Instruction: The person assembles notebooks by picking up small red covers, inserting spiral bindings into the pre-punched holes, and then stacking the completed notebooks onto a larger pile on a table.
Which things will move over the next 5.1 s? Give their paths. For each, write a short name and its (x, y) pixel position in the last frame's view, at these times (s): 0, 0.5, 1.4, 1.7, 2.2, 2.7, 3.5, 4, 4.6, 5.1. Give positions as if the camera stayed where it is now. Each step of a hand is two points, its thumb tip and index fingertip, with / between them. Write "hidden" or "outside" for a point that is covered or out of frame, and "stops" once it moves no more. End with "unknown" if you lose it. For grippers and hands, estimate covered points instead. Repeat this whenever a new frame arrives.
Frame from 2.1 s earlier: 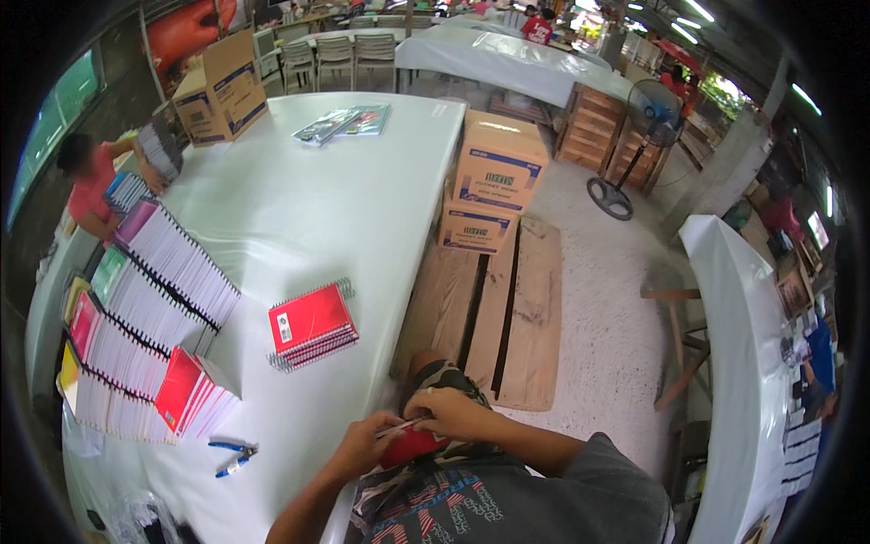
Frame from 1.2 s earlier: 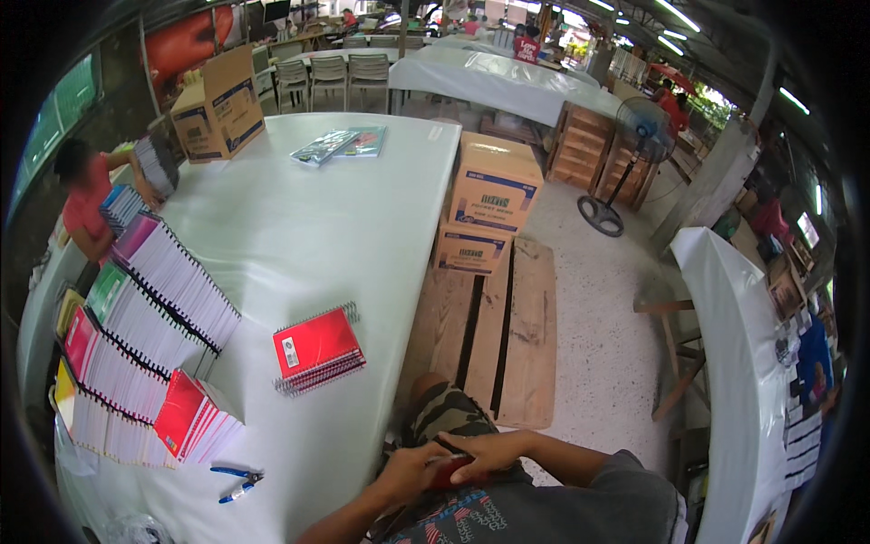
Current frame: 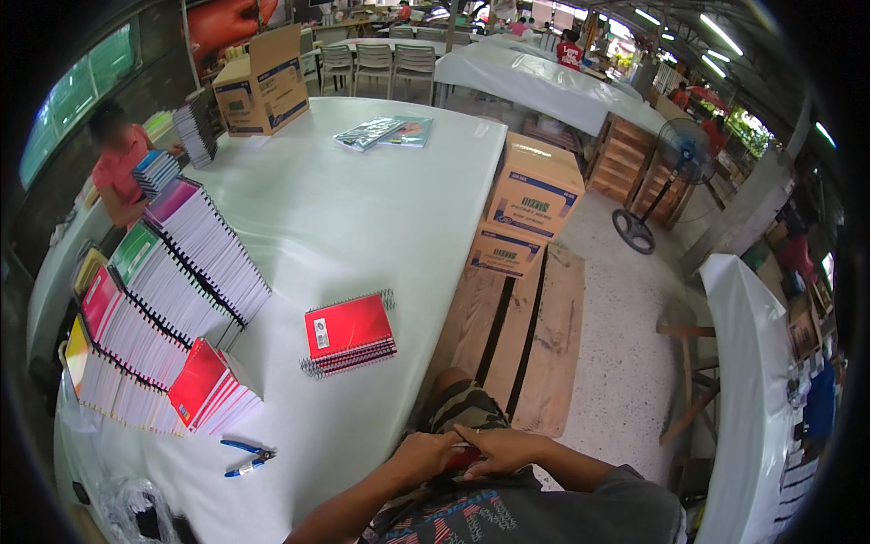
small red notebook: (461, 458) (459, 442) (474, 457) (468, 452) (474, 460) (463, 451) (451, 435) stops
left hand: (463, 455)/(462, 445) (455, 438)/(445, 426) (478, 454)/(479, 445) (470, 449)/(472, 433) (465, 452)/(464, 445) (470, 452)/(469, 441) (435, 418)/(436, 413) (427, 410)/(430, 406) stops
right hand: (471, 477)/(459, 422) (466, 443)/(476, 435) (473, 424)/(448, 425) (482, 414)/(449, 416) (474, 403)/(447, 406) (473, 408)/(442, 400) (453, 418)/(454, 406) (450, 414)/(448, 399) (459, 409)/(456, 397) (457, 414)/(455, 397)

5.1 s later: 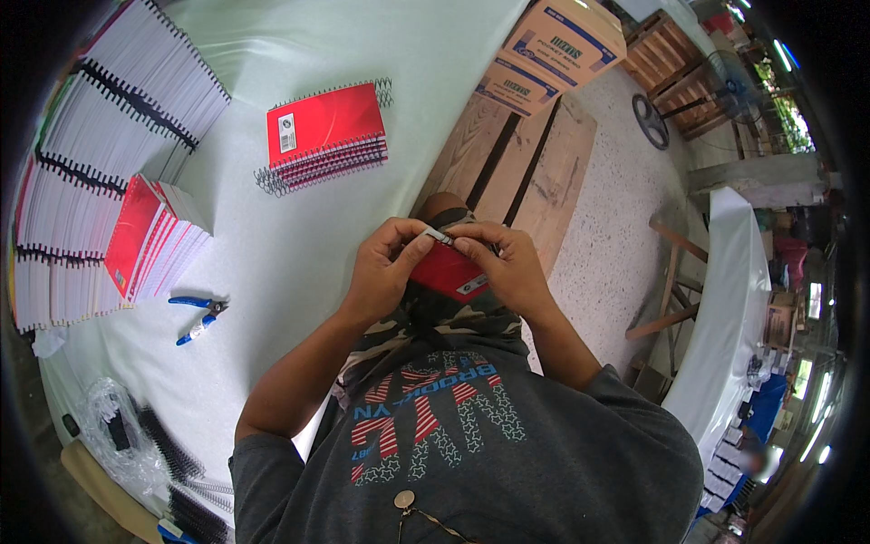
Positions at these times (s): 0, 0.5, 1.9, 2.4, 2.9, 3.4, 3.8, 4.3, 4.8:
small red notebook: (450, 269) (446, 267) (438, 264) (436, 281) (325, 134) (323, 117) stops
small red notebook: (133, 234) (133, 234) (133, 234) (133, 234) (133, 234) (133, 234) (133, 234) (276, 262) (297, 277)
left hand: (426, 240)/(429, 234) (424, 241)/(429, 236) (419, 240)/(428, 226) (417, 271)/(417, 258) (251, 133)/(252, 125) (256, 123)/(254, 127) (230, 156)/(210, 148) (257, 312)/(256, 280) (265, 321)/(245, 305)
right hand: (458, 250)/(457, 227) (453, 253)/(450, 231) (443, 246)/(444, 235) (434, 273)/(447, 258) (478, 170)/(473, 160) (369, 146)/(377, 108) (390, 147)/(403, 111) (314, 229)/(284, 233) (309, 282)/(285, 271)

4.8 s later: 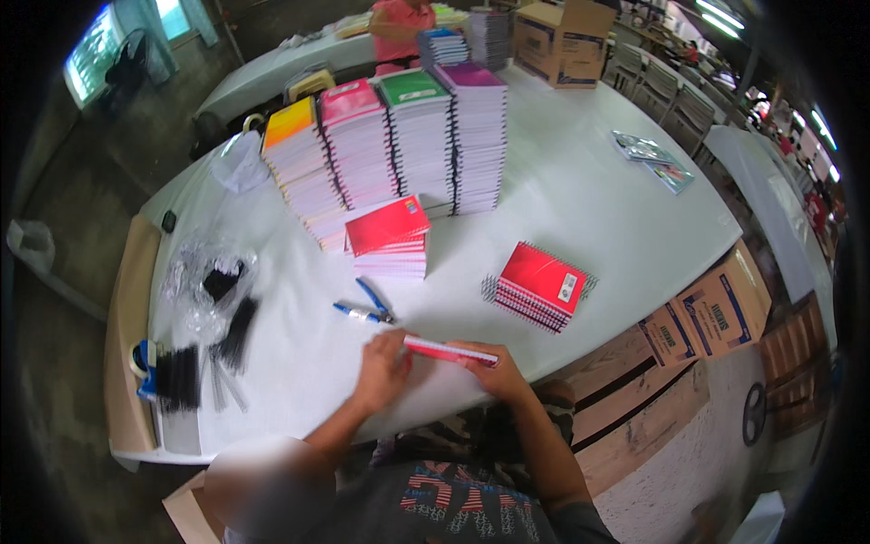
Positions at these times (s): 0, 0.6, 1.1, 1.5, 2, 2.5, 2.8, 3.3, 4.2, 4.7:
small red notebook: (449, 352) (459, 350) (463, 343) (465, 343) (460, 341) (460, 344) (456, 348) (447, 369) (423, 350) (437, 356)
black spiral coil: hidden hidden (289, 300) (333, 311) (406, 326) (399, 316) (373, 310) (391, 315) hidden hidden
bunch of black spiral coils: (238, 335) (278, 322) (300, 329) stops
left hand: (407, 354)/(407, 334) (289, 324)/(277, 317) (287, 307)/(281, 306) (380, 323)/(376, 327) (406, 316)/(397, 347) (415, 321)/(415, 309) (422, 332)/(430, 311) (447, 389)/(443, 330) (403, 328)/(392, 340) (427, 336)/(418, 337)
right hand: (460, 362)/(452, 342) (469, 358)/(460, 342) (473, 352)/(466, 335) (475, 353)/(469, 334) (471, 352)/(466, 334) (471, 353)/(463, 335) (471, 361)/(459, 340) (462, 383)/(454, 356) (436, 365)/(417, 340) (451, 386)/(441, 362)

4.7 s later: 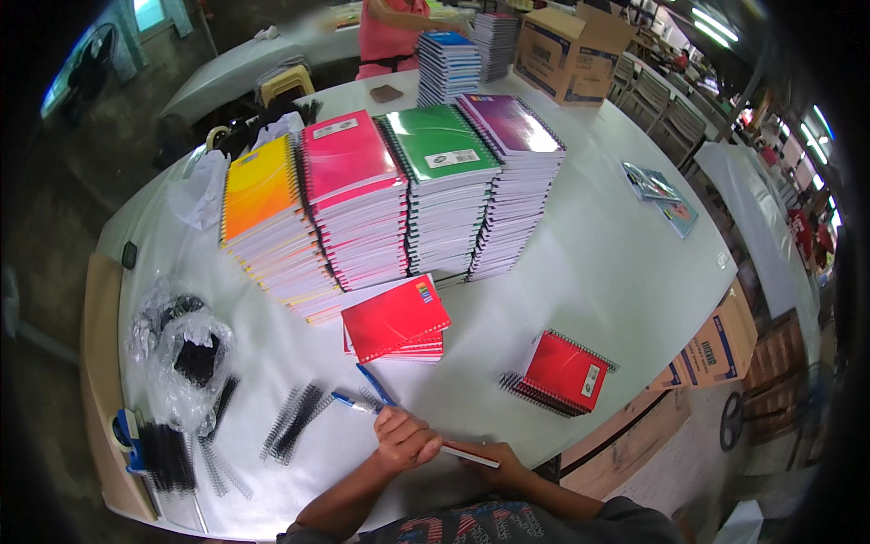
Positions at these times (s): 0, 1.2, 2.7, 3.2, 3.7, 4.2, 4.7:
small red notebook: (451, 450) (441, 496) (439, 499) (444, 480) (470, 499) (466, 493) (590, 373)
black spiral coil: hidden (388, 474) hidden (443, 469) (462, 469) (468, 473) (573, 395)
left hand: (442, 435)/(432, 435) (452, 536)/(431, 489) (459, 526)/(435, 491) (472, 532)/(440, 496) (447, 478)/(451, 461) (449, 473)/(458, 467) (556, 350)/(535, 328)
right hand: (463, 468)/(450, 444) (454, 491)/(441, 482) (436, 500)/(419, 485) (452, 488)/(455, 461) (470, 479)/(469, 469) (465, 485)/(478, 473) (596, 392)/(613, 383)

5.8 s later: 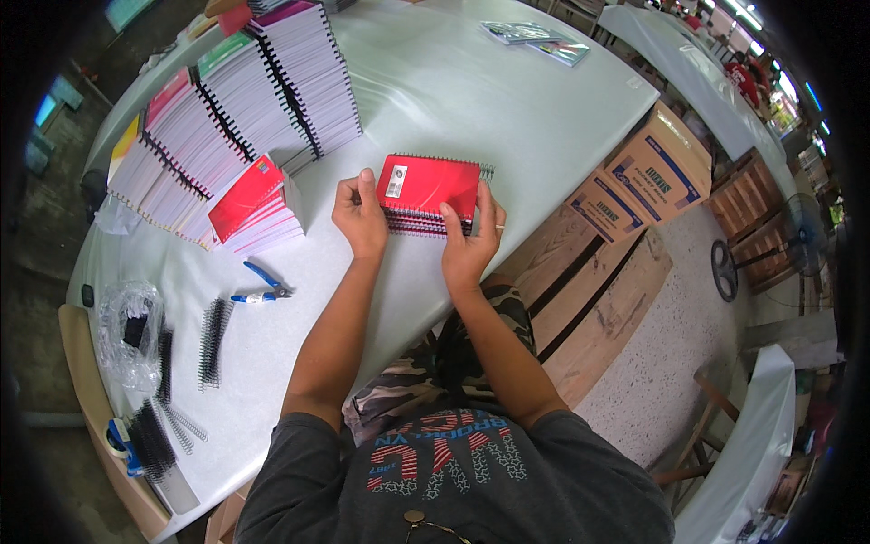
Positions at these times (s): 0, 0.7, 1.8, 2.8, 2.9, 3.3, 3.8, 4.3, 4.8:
small red notebook: (246, 197) (246, 197) (337, 290) (348, 302) stops
black spiral coil: hidden hidden hidden hidden hidden hidden hidden (167, 350) (283, 329)
bunch of black spiral coils: (213, 341) (213, 341) (213, 341) (213, 341) (213, 341) (214, 329) (222, 344) (184, 341) (184, 341)
left hand: (365, 173)/(371, 186) (373, 182)/(377, 174) (278, 331)/(246, 300) (313, 330)/(300, 306) (317, 332)/(305, 309) (220, 325)/(204, 318) (228, 345)/(215, 348) (171, 348)/(170, 340) (276, 324)/(290, 348)
right hand: (443, 207)/(480, 181) (472, 174)/(470, 163) (355, 306)/(344, 279) (355, 312)/(338, 289) (352, 315)/(340, 296) (349, 314)/(333, 303) (353, 313)/(336, 303) stops

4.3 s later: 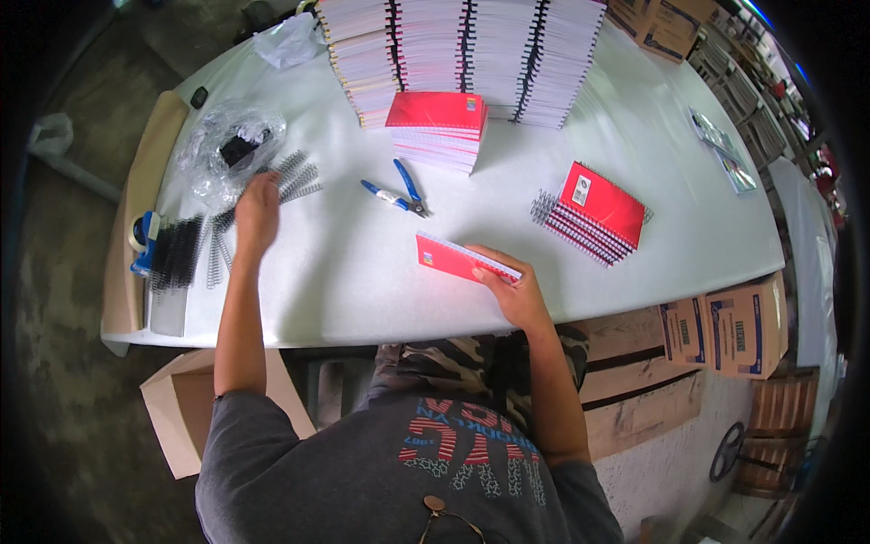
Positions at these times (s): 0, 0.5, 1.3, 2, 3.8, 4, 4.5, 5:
small red notebook: (465, 260) (466, 259) (462, 260) (455, 269) (485, 290) (481, 245) (477, 285) (475, 289)
black spiral coil: (269, 184) (405, 240) (404, 224) (419, 250) (454, 217) (508, 257) (498, 252) (503, 265)
left hand: (275, 184)/(278, 177) (405, 231)/(396, 261) (415, 230)/(415, 221) (406, 264)/(416, 244) (487, 354)/(495, 263) (509, 339)/(501, 238) (479, 252)/(488, 239) (482, 263)/(491, 255)
right hand: (478, 270)/(469, 250) (480, 271)/(473, 250) (479, 270)/(469, 249) (471, 281)/(462, 256) (471, 305)/(473, 256) (479, 290)/(525, 218) (503, 265)/(502, 256) (500, 275)/(505, 263)

